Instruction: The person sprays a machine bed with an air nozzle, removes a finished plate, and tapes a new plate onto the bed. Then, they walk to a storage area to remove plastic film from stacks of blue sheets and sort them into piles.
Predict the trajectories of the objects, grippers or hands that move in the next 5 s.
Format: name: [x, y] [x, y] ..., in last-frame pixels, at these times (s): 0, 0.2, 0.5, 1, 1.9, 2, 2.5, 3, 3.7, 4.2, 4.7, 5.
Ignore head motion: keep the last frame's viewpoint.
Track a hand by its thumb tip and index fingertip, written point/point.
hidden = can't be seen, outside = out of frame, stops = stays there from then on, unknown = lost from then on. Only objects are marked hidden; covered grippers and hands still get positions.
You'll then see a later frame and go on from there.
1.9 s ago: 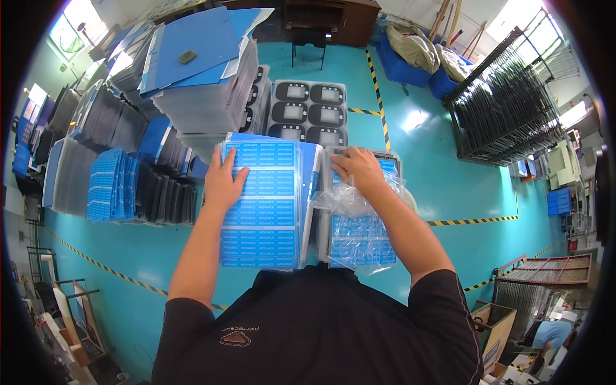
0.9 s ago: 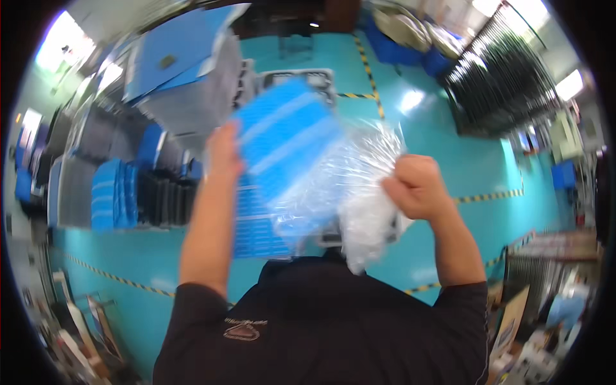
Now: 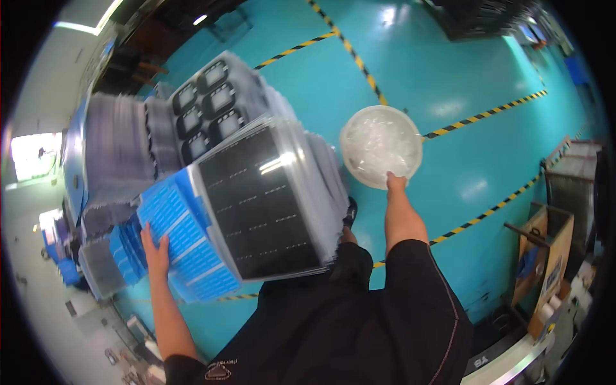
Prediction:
blue printed sheet: [186, 236] [191, 242] [199, 245] hidden hidden hidden hidden hidden hidden hidden hidden hidden
stack of blue printed sheets: [187, 239] [187, 239] [187, 239] [189, 241] [177, 250] [169, 259] [151, 245] [145, 228] [129, 264] [124, 273] [150, 225] [156, 225]
left hand: [163, 239]/[146, 224] [172, 235]/[150, 221] [167, 240]/[144, 230] [167, 247]/[161, 229] [157, 261]/[150, 239] [151, 270]/[140, 245] [156, 272]/[123, 252] [151, 267]/[130, 240] [115, 278]/[100, 257] [91, 278]/[85, 261] [145, 255]/[131, 236] [147, 264]/[132, 240]
right hand: [385, 168]/[395, 173] [398, 155]/[402, 157] [328, 147]/[325, 128] [196, 238]/[201, 204] [175, 243]/[182, 220] [168, 249]/[172, 225] [169, 252]/[167, 210] [167, 253]/[165, 212] [128, 291]/[105, 252] [119, 293]/[98, 279] [163, 253]/[159, 221] [176, 256]/[170, 226]

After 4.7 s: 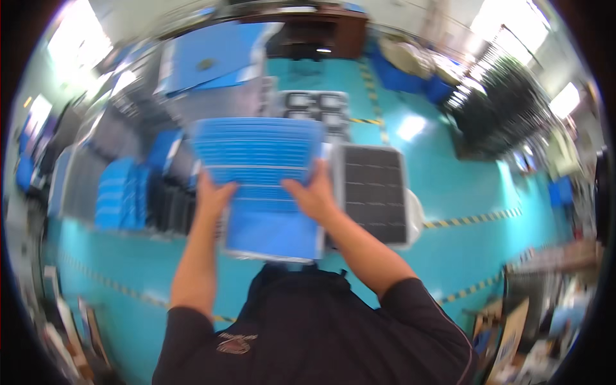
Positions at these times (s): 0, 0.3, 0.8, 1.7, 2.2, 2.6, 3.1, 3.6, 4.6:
stack of blue printed sheets: [258, 162] [274, 164] [152, 249] [57, 216] [57, 190] stops
left hand: [234, 184]/[217, 160] [247, 188]/[230, 161] [137, 248]/[145, 238] [51, 211]/[58, 212] [55, 185]/[56, 187] [51, 191]/[50, 180] [83, 224]/[92, 213] [114, 238]/[123, 233] [104, 241]/[108, 232]
right hand: [282, 186]/[303, 159] [290, 197]/[308, 169] [170, 245]/[183, 227] [61, 206]/[67, 204] [61, 188]/[67, 187] [107, 210]/[115, 208] [144, 257]/[153, 258] [175, 290]/[181, 295] [172, 259]/[177, 257]

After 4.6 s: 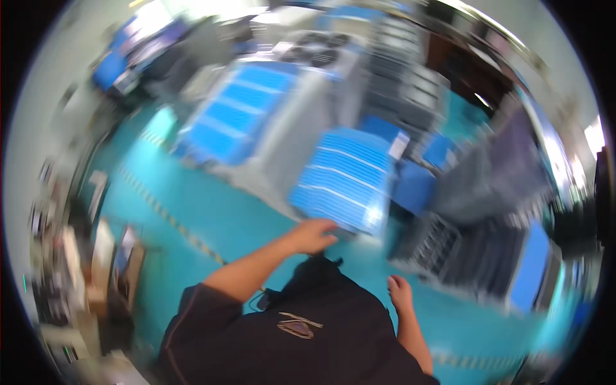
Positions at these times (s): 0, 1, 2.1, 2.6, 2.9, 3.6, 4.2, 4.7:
stack of blue printed sheets: [345, 180] [345, 180] [345, 180] [345, 181] [347, 183] [350, 188] [346, 193] [350, 194]
left hand: [335, 239]/[336, 226] [284, 231]/[282, 224] [330, 199]/[325, 175] [328, 206]/[318, 179] [326, 203]/[317, 176] [330, 171]/[316, 171] [317, 173]/[308, 168] [312, 172]/[319, 174]
right hand: [391, 277]/[392, 275] [390, 171]/[391, 172] [391, 179]/[380, 185] [371, 180]/[369, 180] [368, 183]/[367, 179] [375, 188]/[372, 184] [376, 195]/[369, 189] [381, 202]/[374, 188]

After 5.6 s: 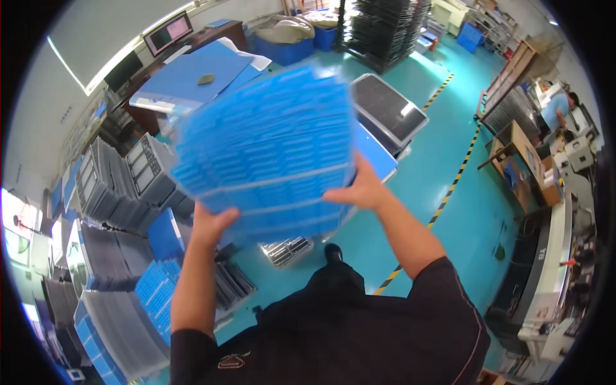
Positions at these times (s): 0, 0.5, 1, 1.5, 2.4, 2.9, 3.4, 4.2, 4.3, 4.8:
stack of blue printed sheets: [268, 156] [329, 129] [338, 119] [336, 122] [351, 114] [354, 119] [355, 122] [344, 134] [348, 137] [352, 138]
left hand: [234, 219]/[223, 188] [304, 153]/[273, 128] [323, 145]/[280, 120] [328, 156]/[291, 130] [352, 112]/[350, 60] [344, 120]/[339, 61] [344, 123]/[336, 66] [329, 147]/[301, 124] [325, 148]/[300, 124] [334, 149]/[310, 123]
right hand: [321, 204]/[324, 159] [372, 151]/[369, 116] [382, 134]/[384, 99] [386, 138]/[380, 108] [385, 101]/[397, 48] [391, 121]/[393, 69] [390, 122]/[396, 70] [384, 143]/[377, 119] [385, 143]/[380, 119] [380, 147]/[378, 125]

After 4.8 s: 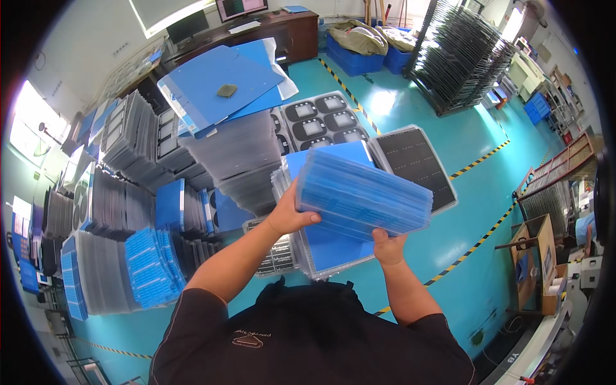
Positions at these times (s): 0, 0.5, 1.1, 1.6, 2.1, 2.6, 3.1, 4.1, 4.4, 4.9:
stack of blue printed sheets: [363, 195] [361, 188] [160, 275] [69, 279] [83, 284] [74, 291] [67, 287] stops
stack of blue printed sheets: [153, 266] [153, 266] [153, 266] [153, 266] [153, 266] [153, 266] [148, 268] [138, 272] [137, 275] [156, 278]
left hand: [320, 219]/[315, 172] [316, 212]/[303, 183] [114, 270]/[130, 267] [48, 267]/[57, 270] [61, 278]/[67, 279] [54, 283]/[47, 275] [142, 301]/[136, 289] [149, 275]/[146, 271] [151, 280]/[145, 274] [135, 270]/[145, 271]
right hand: [373, 234]/[388, 201] [384, 217]/[398, 193] [154, 263]/[161, 258] [59, 272]/[65, 276] [95, 276]/[106, 276] [176, 261]/[188, 250] [170, 265]/[188, 257] [156, 264]/[165, 265] [158, 275]/[162, 265] [169, 284]/[173, 273]

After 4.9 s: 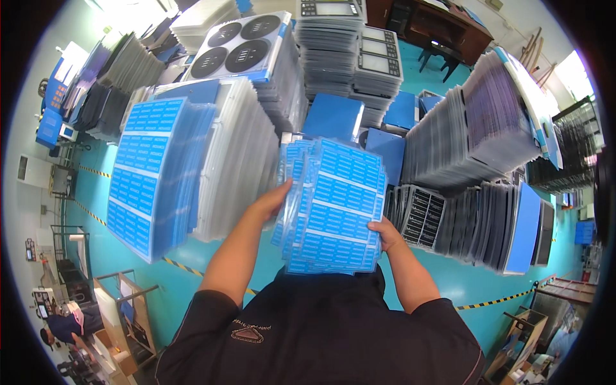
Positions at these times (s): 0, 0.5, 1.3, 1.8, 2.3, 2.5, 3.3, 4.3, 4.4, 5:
stack of blue printed sheets: [335, 206] [336, 211] [476, 218] [550, 219] [551, 222] [559, 224] [558, 227] [569, 230] [569, 230] [571, 235]
left hand: [295, 181]/[295, 185] [313, 203]/[312, 190] [451, 219]/[446, 190] [533, 217]/[536, 193] [534, 230]/[536, 196] [543, 229]/[544, 188] [535, 233]/[540, 194] [579, 200]/[576, 195] [575, 197]/[575, 194] [575, 212]/[573, 206]
right hand: [369, 224]/[359, 209] [366, 225]/[361, 211] [489, 255]/[493, 228] [542, 248]/[552, 233] [548, 249]/[553, 230] [562, 252]/[564, 233] [567, 252]/[570, 235] [581, 235]/[583, 228] stops

